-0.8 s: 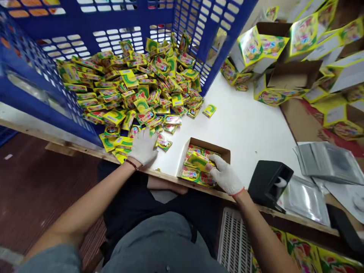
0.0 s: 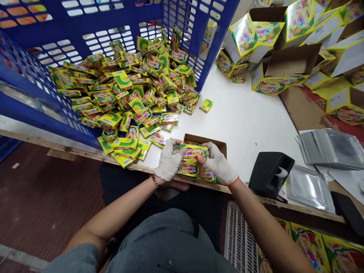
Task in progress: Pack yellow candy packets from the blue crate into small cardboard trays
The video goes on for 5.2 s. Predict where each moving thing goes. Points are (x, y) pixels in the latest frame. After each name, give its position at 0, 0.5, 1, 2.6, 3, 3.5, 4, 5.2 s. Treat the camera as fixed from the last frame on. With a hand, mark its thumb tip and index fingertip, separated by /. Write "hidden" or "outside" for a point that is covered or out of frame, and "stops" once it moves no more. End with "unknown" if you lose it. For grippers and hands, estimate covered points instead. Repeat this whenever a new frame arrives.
yellow candy packet: (159, 140) (164, 143) (175, 141) hidden hidden hidden hidden hidden
yellow candy packet: (144, 149) (144, 149) (144, 149) (183, 142) hidden hidden hidden hidden
yellow candy packet: hidden hidden hidden (131, 154) (131, 154) (131, 154) (147, 141) (197, 144)
left hand: (187, 148)/(181, 144) (161, 146)/(167, 141) (174, 147)/(175, 134) (188, 149)/(184, 143) (199, 181)/(190, 175) (137, 161)/(131, 151) (148, 142)/(147, 142) (192, 142)/(194, 141)
right hand: (196, 157)/(198, 149) (196, 153)/(191, 147) (193, 153)/(192, 155) (196, 147)/(192, 143) (213, 169)/(208, 167) (206, 175)/(205, 175) (186, 156)/(184, 155) (210, 145)/(205, 143)

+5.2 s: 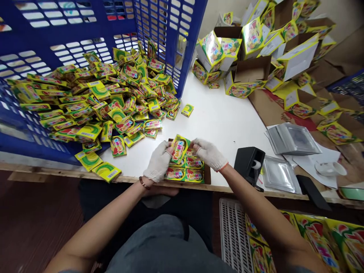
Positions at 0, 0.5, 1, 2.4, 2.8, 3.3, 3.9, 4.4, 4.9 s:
yellow candy packet: (180, 149) (195, 150) hidden hidden hidden hidden hidden hidden hidden
yellow candy packet: (107, 172) (107, 172) (107, 172) (179, 166) (174, 175) hidden hidden hidden hidden
yellow candy packet: (91, 161) (91, 161) (91, 161) (91, 161) (117, 170) (173, 152) (173, 160) hidden hidden
yellow candy packet: (118, 146) (118, 146) (118, 146) (118, 146) (118, 146) (118, 146) (123, 148) (178, 146) (175, 150)
left hand: (175, 148)/(177, 147) (187, 152)/(187, 151) (202, 164)/(205, 153) (142, 178)/(141, 160) (123, 172)/(124, 167) (172, 159)/(168, 155) (131, 154)/(121, 145) (167, 152)/(168, 136) (176, 164)/(175, 155)
right hand: (193, 149)/(189, 147) (200, 148)/(197, 146) (207, 150)/(205, 143) (186, 163)/(178, 161) (171, 171)/(174, 175) (179, 155)/(174, 151) (166, 156)/(168, 160) (183, 143)/(183, 142) (178, 156)/(178, 147)

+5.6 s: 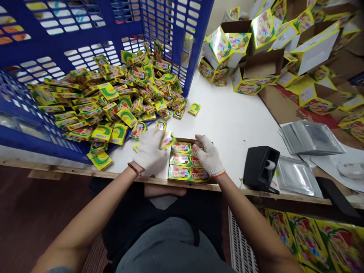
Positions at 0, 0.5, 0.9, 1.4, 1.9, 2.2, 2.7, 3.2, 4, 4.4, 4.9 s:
yellow candy packet: (167, 140) (197, 171) hidden hidden hidden hidden hidden hidden hidden hidden hidden
yellow candy packet: hidden (147, 144) (150, 144) (198, 143) (203, 146) (205, 149) (199, 158) (202, 160) hidden hidden hidden
yellow candy packet: (139, 130) (139, 130) (139, 130) (139, 130) (139, 130) (139, 130) (163, 131) (206, 145) hidden hidden hidden
yellow candy packet: (161, 126) (161, 126) (161, 126) (161, 126) (161, 126) (161, 126) (161, 126) (161, 126) (161, 126) (157, 134) (177, 154)
yellow candy packet: (101, 133) (101, 133) (101, 133) (101, 133) (101, 133) (101, 133) (101, 133) (101, 133) (101, 133) (123, 142) (152, 153)
left hand: (166, 148)/(166, 136) (192, 182)/(190, 179) (150, 152)/(146, 145) (192, 149)/(195, 148) (194, 139)/(205, 143) (167, 135)/(165, 129) (160, 143)/(155, 129) (190, 151)/(192, 148) (209, 166)/(205, 160) (109, 141)/(115, 140) (147, 143)/(145, 141)
right hand: (193, 147)/(193, 136) (204, 168)/(200, 165) (203, 176)/(200, 177) (197, 150)/(196, 136) (211, 140)/(207, 138) (206, 146)/(200, 146) (200, 157)/(197, 157) (210, 144)/(209, 143) (202, 135)/(198, 136) (161, 134)/(155, 132) (179, 163)/(180, 154)

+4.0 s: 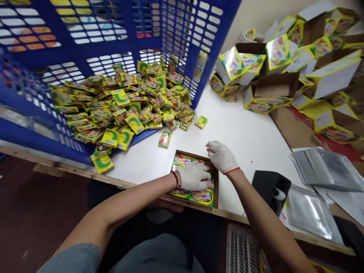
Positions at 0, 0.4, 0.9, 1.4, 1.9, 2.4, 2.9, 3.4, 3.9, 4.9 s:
yellow candy packet: (165, 138) (159, 144) (176, 170) (178, 191) (178, 191) (178, 191) (178, 191) hidden hidden hidden
yellow candy packet: (110, 137) (129, 149) (154, 166) (175, 170) (190, 166) (178, 174) hidden hidden hidden hidden
yellow candy packet: (125, 138) (125, 138) (125, 138) (125, 138) (135, 153) (161, 151) (185, 160) hidden hidden hidden
left hand: (211, 186)/(207, 179) (114, 146)/(120, 145) (150, 154)/(149, 151) (164, 161)/(162, 160) (153, 159)/(152, 154) (154, 153)/(162, 154) (174, 164)/(178, 156) (178, 171)/(177, 155) (122, 139)/(119, 142) (167, 172)/(171, 160)
right hand: (207, 151)/(203, 151) (166, 144)/(160, 140) (180, 179)/(182, 169) (184, 182)/(181, 180) (197, 165)/(192, 160) (183, 171)/(179, 167) (191, 157)/(187, 154) (180, 170)/(178, 157) (185, 166)/(185, 151) (187, 168)/(191, 153)

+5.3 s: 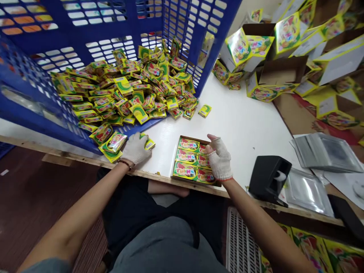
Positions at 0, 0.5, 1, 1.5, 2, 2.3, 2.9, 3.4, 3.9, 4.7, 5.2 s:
yellow candy packet: (147, 142) (192, 146) (212, 168) hidden hidden hidden hidden hidden hidden hidden hidden
yellow candy packet: (117, 142) (117, 142) (117, 142) (119, 143) (199, 149) (220, 149) (204, 160) hidden hidden hidden hidden
yellow candy packet: (110, 153) (110, 153) (110, 153) (110, 153) (110, 153) (110, 153) (144, 151) (202, 147) (204, 147) hidden hidden
left hand: (153, 148)/(149, 139) (180, 152)/(179, 147) (204, 160)/(206, 158) (125, 150)/(116, 144) (198, 160)/(194, 141) (179, 156)/(176, 143) (152, 156)/(145, 146) (184, 134)/(200, 144) (203, 161)/(203, 147) (216, 166)/(220, 152) (192, 157)/(188, 139)
right hand: (207, 147)/(207, 137) (199, 156)/(188, 146) (217, 165)/(213, 162) (206, 177)/(204, 173) (205, 149)/(202, 143) (219, 148)/(213, 142) (204, 159)/(203, 155) (210, 144)/(206, 141) (207, 148)/(204, 139) (221, 144)/(217, 138) (202, 164)/(203, 149)

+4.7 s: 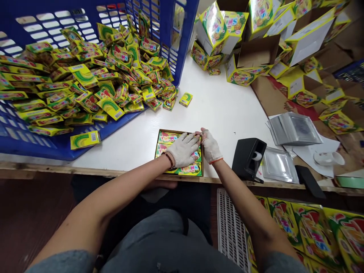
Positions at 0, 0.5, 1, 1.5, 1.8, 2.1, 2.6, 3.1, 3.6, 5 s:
yellow candy packet: (85, 140) (85, 140) (83, 145) (160, 156) (156, 169) hidden hidden hidden hidden hidden
yellow candy packet: hidden hidden hidden hidden hidden hidden (160, 135) (165, 151) (166, 154) hidden
yellow candy packet: hidden hidden hidden hidden hidden hidden hidden hidden (125, 124) (168, 151)
left hand: (198, 158)/(201, 144) (174, 152)/(168, 134) (97, 150)/(100, 139) (168, 154)/(167, 140) (109, 129)/(101, 114) (63, 112)/(59, 103) (149, 141)/(153, 134) (101, 113)/(93, 102) (117, 126)/(113, 122) (131, 148)/(127, 139)
right hand: (202, 135)/(198, 130) (184, 158)/(184, 143) (173, 167)/(174, 151) (175, 150)/(167, 140) (168, 164)/(165, 160) (163, 172)/(155, 164) (174, 130)/(169, 127) (171, 148)/(167, 149) (169, 148)/(168, 146) (174, 147)/(171, 145)

